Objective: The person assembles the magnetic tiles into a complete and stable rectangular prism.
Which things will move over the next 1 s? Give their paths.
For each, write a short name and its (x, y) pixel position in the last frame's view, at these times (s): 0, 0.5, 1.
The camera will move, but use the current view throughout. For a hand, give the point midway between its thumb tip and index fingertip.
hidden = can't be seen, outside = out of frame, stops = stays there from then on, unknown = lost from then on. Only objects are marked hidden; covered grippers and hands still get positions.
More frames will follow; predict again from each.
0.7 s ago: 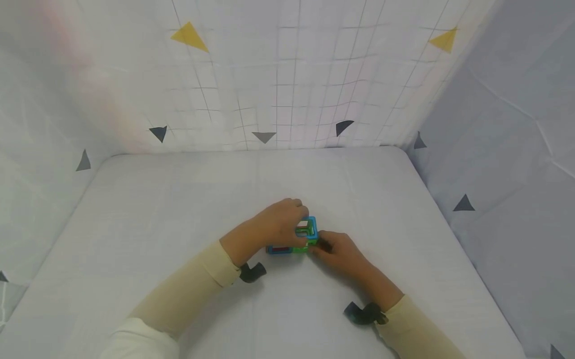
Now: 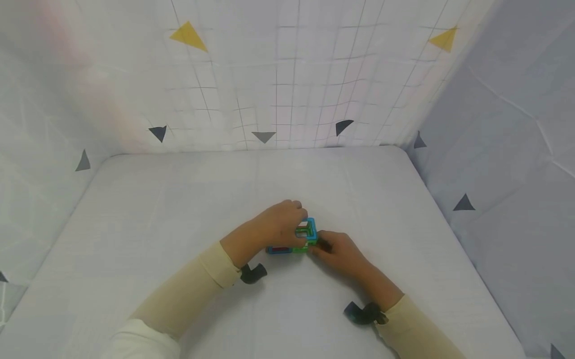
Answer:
left hand: (310, 233) (311, 231) (298, 230)

